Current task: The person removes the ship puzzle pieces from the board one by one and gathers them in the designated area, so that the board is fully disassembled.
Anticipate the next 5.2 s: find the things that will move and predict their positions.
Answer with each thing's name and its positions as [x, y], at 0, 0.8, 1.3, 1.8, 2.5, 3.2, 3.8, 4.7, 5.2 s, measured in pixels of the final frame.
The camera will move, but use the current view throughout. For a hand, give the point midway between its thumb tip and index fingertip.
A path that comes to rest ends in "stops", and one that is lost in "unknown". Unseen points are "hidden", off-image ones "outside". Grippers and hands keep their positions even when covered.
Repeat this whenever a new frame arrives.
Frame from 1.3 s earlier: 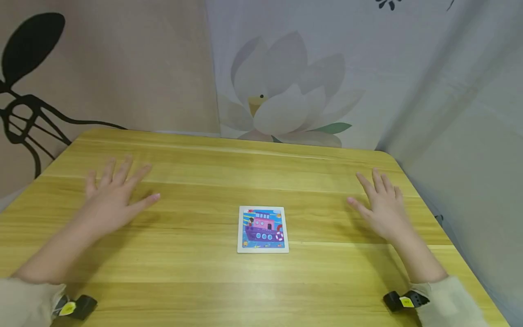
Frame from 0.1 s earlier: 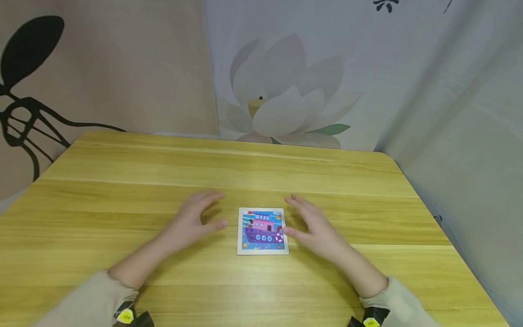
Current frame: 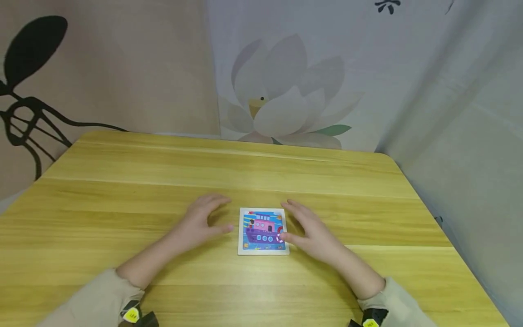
red, white and blue striped puzzle piece: [250, 218] [250, 218] [250, 218] [250, 218] [250, 217] [251, 216] [251, 216] [220, 205] [198, 204]
left hand: [228, 213] [245, 221] [248, 219] [247, 221] [247, 220] [247, 217] [247, 214] [216, 202] [195, 200]

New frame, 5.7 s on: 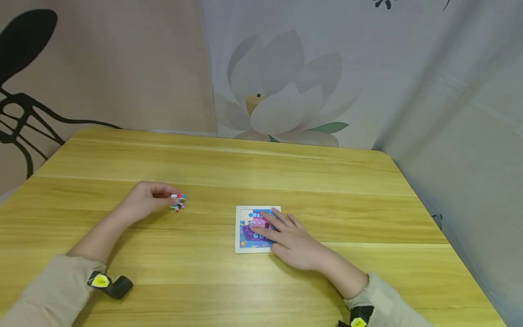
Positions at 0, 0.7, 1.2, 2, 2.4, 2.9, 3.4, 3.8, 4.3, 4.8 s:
left hand: [175, 198] [173, 200] [174, 195] [206, 202] [223, 210] [241, 214] [248, 216] [247, 217] [248, 217] [253, 215]

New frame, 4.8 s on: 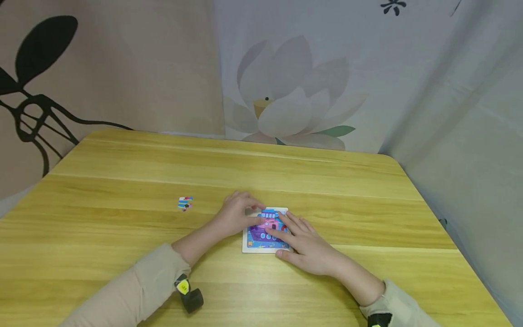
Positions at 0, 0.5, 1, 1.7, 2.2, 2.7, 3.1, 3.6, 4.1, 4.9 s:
blue puzzle piece with cabin windows: [268, 215] [267, 214] [264, 213] [232, 208] [212, 200] [206, 201] stops
left hand: [260, 215] [259, 213] [256, 212] [225, 206] [203, 197] [198, 199] [197, 200] [198, 200] [198, 199] [220, 199]

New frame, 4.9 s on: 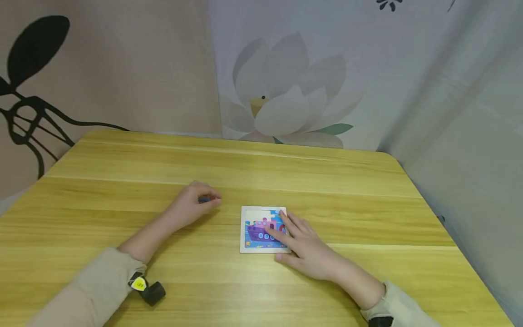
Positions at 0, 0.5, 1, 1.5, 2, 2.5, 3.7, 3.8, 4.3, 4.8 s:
light blue corner puzzle piece: [278, 215] [278, 215] [278, 215] [278, 215] [278, 215] [278, 215] [278, 215] [278, 215] [276, 215] [265, 207]
left hand: [217, 200] [232, 206] [252, 211] [264, 217] [267, 220] [267, 220] [269, 217] [270, 215] [270, 211] [259, 202]

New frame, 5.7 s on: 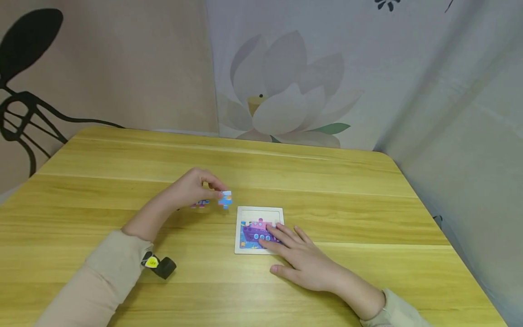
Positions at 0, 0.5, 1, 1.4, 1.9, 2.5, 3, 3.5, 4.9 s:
left hand: [221, 195] [216, 199] [217, 200] [217, 201] [216, 200] [228, 200] [237, 215] [242, 226] [241, 229]

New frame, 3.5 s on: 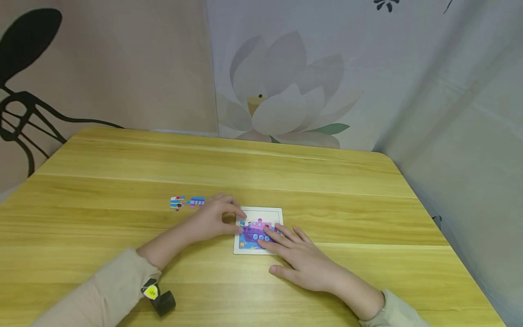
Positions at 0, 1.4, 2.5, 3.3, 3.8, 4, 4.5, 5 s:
purple ship bow puzzle piece: [248, 230] [247, 228] [247, 228] [227, 226] [202, 226] [194, 225] [177, 222] [173, 221]
left hand: [241, 226] [240, 230] [241, 228] [218, 227] [193, 225] [184, 224] [169, 218] [165, 218]

